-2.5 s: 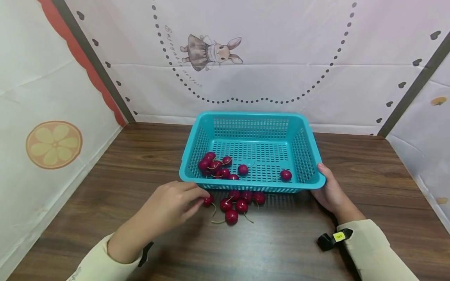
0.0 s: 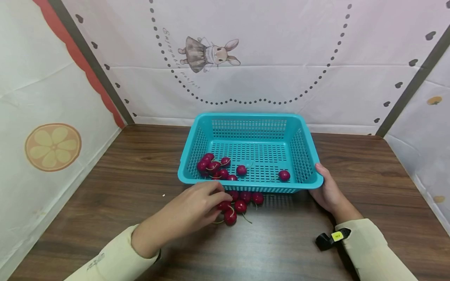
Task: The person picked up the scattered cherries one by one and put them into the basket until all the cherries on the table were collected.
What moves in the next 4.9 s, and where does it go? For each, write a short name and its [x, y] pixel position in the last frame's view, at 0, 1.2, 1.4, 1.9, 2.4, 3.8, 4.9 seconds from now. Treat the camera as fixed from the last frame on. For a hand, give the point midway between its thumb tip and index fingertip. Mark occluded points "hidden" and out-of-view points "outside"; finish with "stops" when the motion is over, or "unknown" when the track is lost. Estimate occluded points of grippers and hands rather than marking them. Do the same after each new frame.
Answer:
dark red cherry: [222, 205] [233, 164] [232, 166] [231, 170] [231, 174] stops
left hand: [218, 205] [227, 166] [226, 169] [226, 171] [221, 162] [184, 159] [183, 156]
right hand: [299, 155] [300, 155] [300, 156] [300, 155] [300, 155] [278, 176] [224, 217]

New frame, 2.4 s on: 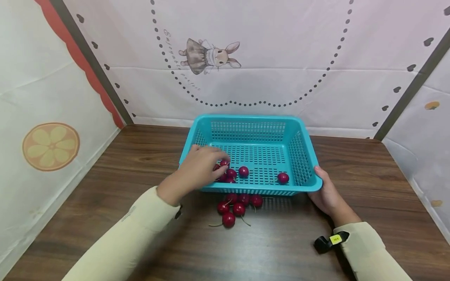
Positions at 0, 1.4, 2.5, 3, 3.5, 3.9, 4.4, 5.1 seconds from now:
dark red cherry: [239, 209] [239, 209] [238, 216] [247, 220] [263, 177] [267, 170] [267, 178] [265, 185]
left hand: [220, 164] [183, 160] stops
right hand: [299, 158] [277, 179] [223, 218] [230, 222] [245, 183] [251, 171] [252, 179] [250, 175]

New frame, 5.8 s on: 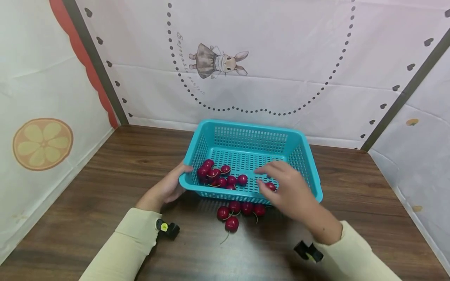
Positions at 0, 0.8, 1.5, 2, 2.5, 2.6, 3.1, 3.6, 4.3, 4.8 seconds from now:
dark red cherry: [231, 224] [231, 226] [231, 227] [233, 229] [234, 231] [234, 232] [228, 235] [231, 218] [263, 175] [276, 172]
right hand: [245, 178] [215, 232] [219, 231] [220, 234] [222, 234] [221, 234] [214, 237] [217, 219] [250, 175] [263, 171]

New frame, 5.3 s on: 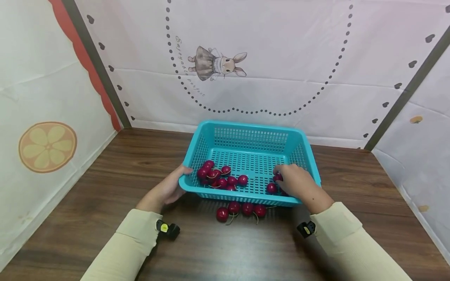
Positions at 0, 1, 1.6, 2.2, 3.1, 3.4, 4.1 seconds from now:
dark red cherry: [259, 211] [259, 211] [259, 211] [259, 211] [260, 215] [259, 217] [258, 222]
right hand: [265, 177] [263, 177] [266, 164] [251, 190] [241, 220] stops

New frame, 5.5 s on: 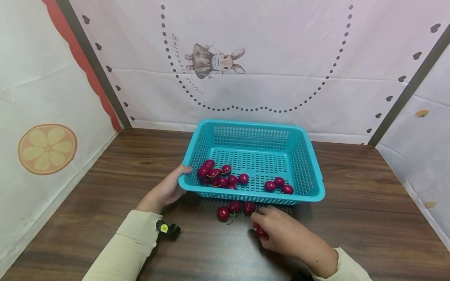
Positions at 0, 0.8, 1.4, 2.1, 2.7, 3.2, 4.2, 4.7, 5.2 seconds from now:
dark red cherry: [262, 231] [268, 191] [287, 165] [284, 176] [284, 181] stops
right hand: [247, 234] [252, 197] [270, 169] [268, 175] [269, 181] [269, 181] [240, 193] [203, 220] [206, 223]

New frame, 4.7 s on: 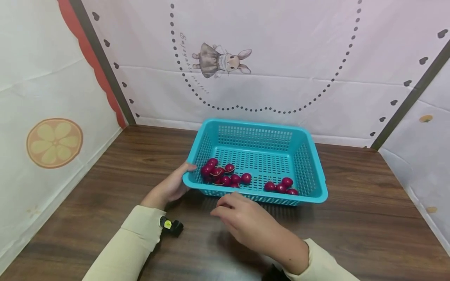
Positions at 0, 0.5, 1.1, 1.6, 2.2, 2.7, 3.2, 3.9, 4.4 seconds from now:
dark red cherry: [225, 212] [225, 212] [225, 214] [225, 225] [227, 232] hidden hidden [234, 205] [272, 172]
right hand: [207, 217] [210, 221] [211, 222] [211, 227] [212, 231] [215, 236] [215, 238] [217, 206] [255, 174]

